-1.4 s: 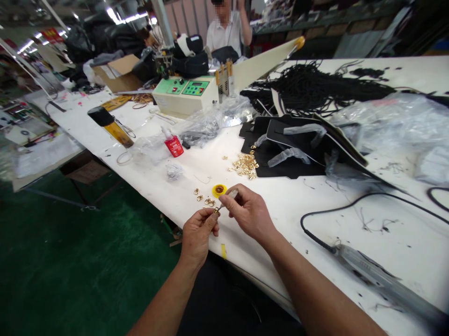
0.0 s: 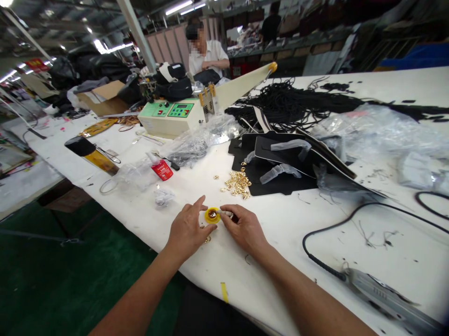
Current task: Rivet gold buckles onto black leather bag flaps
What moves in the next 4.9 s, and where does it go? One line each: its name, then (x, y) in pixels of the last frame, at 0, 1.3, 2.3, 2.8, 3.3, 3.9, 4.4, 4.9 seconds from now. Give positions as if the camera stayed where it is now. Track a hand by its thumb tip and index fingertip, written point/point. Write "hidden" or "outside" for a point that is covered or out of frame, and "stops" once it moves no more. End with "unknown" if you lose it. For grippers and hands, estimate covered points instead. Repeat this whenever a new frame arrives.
white pointed applicator tool: (226, 214) (238, 208) (238, 208) (240, 209) (241, 208) (242, 208) (232, 216) (232, 219)
gold buckle: hidden hidden (222, 187) (200, 210) (204, 224) (209, 231) (208, 228) (211, 231)
left hand: (210, 224)/(205, 197) (223, 191)/(223, 186) (222, 190)/(223, 190) (201, 207)/(199, 211) (206, 221)/(204, 218) (210, 226)/(206, 223) (206, 225)/(205, 228) (210, 229)/(208, 230)
right hand: (222, 214)/(219, 211) (235, 209)/(231, 207) (233, 208)/(230, 206) (235, 208)/(233, 206) (236, 207)/(234, 205) (236, 206)/(233, 205) (232, 210)/(231, 216) (230, 211)/(230, 218)

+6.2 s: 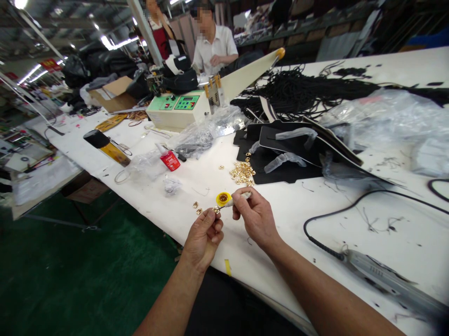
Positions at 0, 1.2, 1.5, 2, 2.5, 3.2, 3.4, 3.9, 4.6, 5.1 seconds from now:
white pointed applicator tool: (237, 200) (254, 187) (256, 184) (260, 179) (254, 184) (233, 204) (249, 216) (246, 221) (245, 222) (251, 211)
gold buckle: (217, 212) (216, 225) (223, 226) (223, 226) (223, 226) hidden hidden hidden hidden hidden
gold buckle: (221, 167) (221, 167) (221, 167) (223, 166) (210, 174) (219, 228) (228, 226) (228, 228) (228, 228) (223, 229)
left hand: (215, 210)/(215, 213) (215, 227)/(213, 229) (210, 203)/(210, 200) (224, 165)/(227, 164) (206, 169)/(209, 173) (217, 232)/(219, 233) (226, 228)/(227, 228) (225, 229)/(226, 229) (228, 231)/(228, 231) (224, 232)/(223, 232)
right hand: (235, 193)/(234, 199) (254, 178)/(252, 190) (262, 174)/(257, 187) (263, 172)/(258, 178) (250, 178)/(250, 182) (235, 198)/(234, 201) (251, 207)/(249, 213) (245, 215)/(245, 222) (237, 219)/(240, 224) (252, 206)/(247, 209)

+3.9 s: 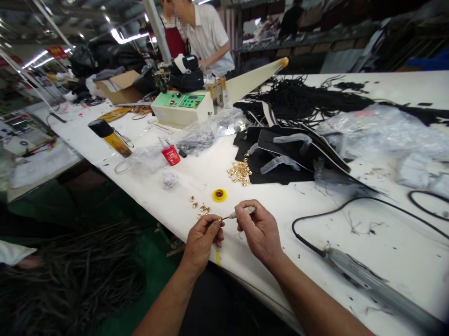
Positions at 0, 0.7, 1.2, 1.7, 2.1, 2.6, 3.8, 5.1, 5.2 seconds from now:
white pointed applicator tool: (239, 213) (237, 214) (244, 204) (257, 196) (266, 192) (269, 191) (234, 219) (233, 217) (230, 218)
gold buckle: hidden hidden hidden hidden (236, 179) (229, 190) (223, 230) stops
left hand: (218, 221)/(220, 221) (221, 222)/(221, 223) (217, 223)/(216, 224) (213, 212)/(207, 213) (238, 179)/(238, 179) (236, 187)/(230, 189) (223, 231)/(213, 215) stops
right hand: (238, 207)/(237, 214) (230, 210)/(233, 216) (245, 199)/(241, 203) (262, 187)/(254, 195) (273, 183)/(265, 191) (277, 183)/(268, 189) (232, 213)/(231, 220) (226, 212)/(234, 223) (225, 218)/(226, 222)

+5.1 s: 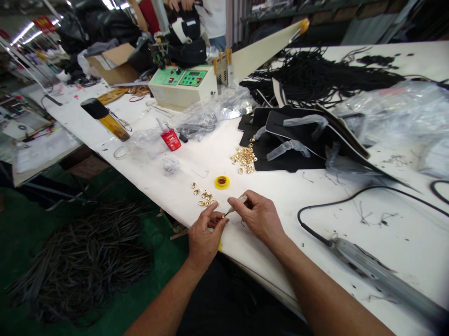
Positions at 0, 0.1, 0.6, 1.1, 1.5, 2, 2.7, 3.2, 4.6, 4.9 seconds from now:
white pointed applicator tool: (237, 204) (234, 206) (246, 198) (277, 179) (284, 174) (251, 184) (233, 180) (239, 180) (233, 196) (236, 193)
gold buckle: hidden hidden hidden hidden (245, 168) (214, 180) (214, 203) (215, 204) (216, 204) (218, 204)
left hand: (224, 217)/(216, 203) (225, 217)/(216, 203) (225, 218)/(216, 202) (230, 188)/(227, 180) (247, 168)/(242, 172) (215, 177)/(211, 179) (213, 206)/(213, 205) (215, 206)/(213, 204) (216, 208)/(214, 206) (218, 208)/(214, 208)
right hand: (230, 199)/(237, 210) (228, 205)/(229, 209) (242, 192)/(247, 205) (281, 170)/(273, 180) (291, 165)/(280, 173) (251, 182)/(249, 179) (228, 178)/(230, 178) (236, 176)/(238, 175) (225, 192)/(234, 202) (232, 192)/(229, 191)

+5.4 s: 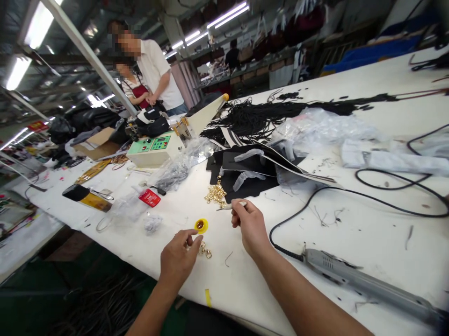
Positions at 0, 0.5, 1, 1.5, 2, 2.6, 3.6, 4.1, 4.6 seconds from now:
white pointed applicator tool: (234, 206) (243, 197) (234, 203) (230, 205) (208, 225) stops
gold buckle: hidden (223, 205) (222, 224) (221, 241) (220, 262) (221, 265) (214, 263) (198, 256) (200, 256)
left hand: (200, 236)/(198, 233) (223, 207)/(222, 208) (218, 228)/(219, 226) (222, 224)/(224, 227) (211, 262)/(214, 260) (219, 269)/(225, 264) (214, 265)/(215, 265) (198, 258)/(201, 250) (204, 256)/(201, 251)
right hand: (233, 201)/(232, 205) (243, 192)/(242, 197) (235, 199)/(235, 203) (231, 200)/(231, 204) (203, 226)/(205, 222) (200, 227)/(201, 224) (201, 224)/(203, 222) (205, 224)/(207, 219) (206, 220)/(210, 226)

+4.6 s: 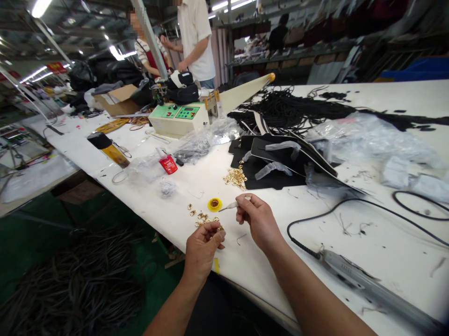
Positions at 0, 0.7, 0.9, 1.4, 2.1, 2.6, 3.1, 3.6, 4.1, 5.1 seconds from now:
white pointed applicator tool: (235, 203) (233, 209) (234, 209) (233, 211) (232, 210) (239, 202) (285, 183) (291, 180) (286, 182) (227, 217)
gold buckle: (220, 229) (215, 224) (215, 222) (217, 225) (219, 226) (206, 230) hidden hidden hidden hidden
gold buckle: hidden hidden hidden hidden hidden hidden hidden (249, 183) (248, 190) (218, 230)
left hand: (226, 230)/(219, 225) (214, 225)/(215, 221) (217, 226)/(215, 221) (217, 227)/(215, 223) (219, 229)/(215, 225) (208, 230)/(204, 227) (226, 211)/(227, 208) (249, 188)/(249, 189) (248, 195)/(248, 196) (221, 236)/(217, 233)
right hand: (238, 197)/(238, 204) (235, 202)/(235, 207) (234, 203)/(235, 207) (231, 206)/(232, 210) (225, 206)/(234, 216) (240, 197)/(238, 199) (296, 176)/(289, 182) (304, 172)/(294, 180) (297, 174)/(289, 182) (224, 211)/(225, 216)

